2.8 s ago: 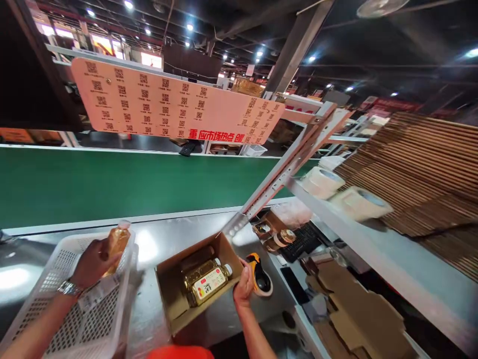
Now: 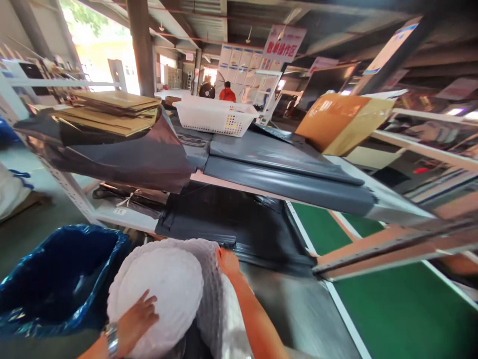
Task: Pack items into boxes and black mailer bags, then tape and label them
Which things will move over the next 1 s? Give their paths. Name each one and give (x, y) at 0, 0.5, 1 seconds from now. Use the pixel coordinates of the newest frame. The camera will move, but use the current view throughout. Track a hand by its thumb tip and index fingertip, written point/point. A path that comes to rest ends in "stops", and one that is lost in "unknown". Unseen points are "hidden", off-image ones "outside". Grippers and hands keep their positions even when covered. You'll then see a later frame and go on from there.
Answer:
bubble wrap sheet: (218, 294) outside outside
bubble wrap roll: (157, 297) (152, 308) (157, 312)
left hand: (151, 320)/(157, 324) (130, 307)/(144, 294) (214, 296)/(216, 300)
right hand: (218, 250)/(217, 257) (261, 333)/(271, 354) outside

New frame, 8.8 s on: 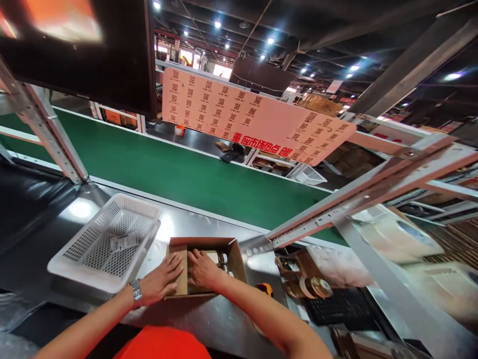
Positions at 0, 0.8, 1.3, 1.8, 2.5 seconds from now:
brown cardboard box: (203, 269) (200, 269) (197, 275) (194, 276) (189, 277)
left hand: (170, 285)/(185, 270) (179, 294)/(186, 276) (176, 260)/(170, 235) (203, 303)/(210, 263) (188, 308)/(205, 274)
right hand: (186, 283)/(189, 273) (216, 266)/(218, 247) (218, 293)/(223, 278) (216, 290)/(223, 276) (208, 268)/(212, 252)

